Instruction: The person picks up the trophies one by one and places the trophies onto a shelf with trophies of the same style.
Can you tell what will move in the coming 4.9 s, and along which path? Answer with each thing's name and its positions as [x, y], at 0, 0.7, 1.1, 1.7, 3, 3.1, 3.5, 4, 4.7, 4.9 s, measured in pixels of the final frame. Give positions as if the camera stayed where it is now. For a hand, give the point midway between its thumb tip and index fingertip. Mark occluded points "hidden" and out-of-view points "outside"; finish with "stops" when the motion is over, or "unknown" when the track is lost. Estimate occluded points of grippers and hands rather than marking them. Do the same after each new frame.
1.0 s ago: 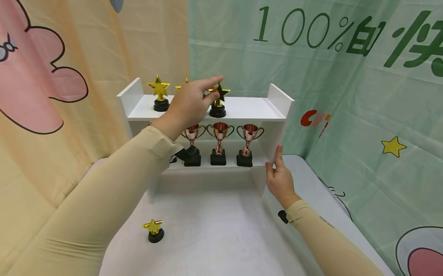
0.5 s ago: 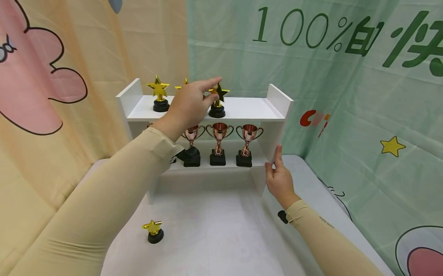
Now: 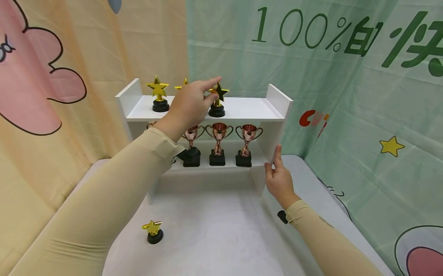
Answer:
left hand: [220, 85] [219, 85] [215, 84] [184, 135] [152, 227] stops

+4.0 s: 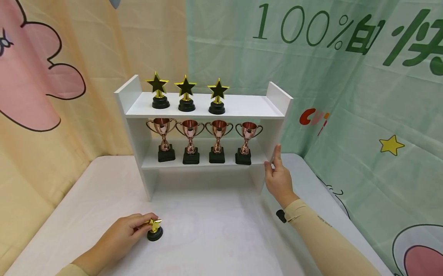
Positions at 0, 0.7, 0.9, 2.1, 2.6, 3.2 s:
gold star trophy with black base: [154, 229] [154, 229] [155, 229] [187, 188] [221, 144] [244, 109]
left hand: [153, 225] [153, 224] [154, 225] [185, 180] [221, 135] [248, 96]

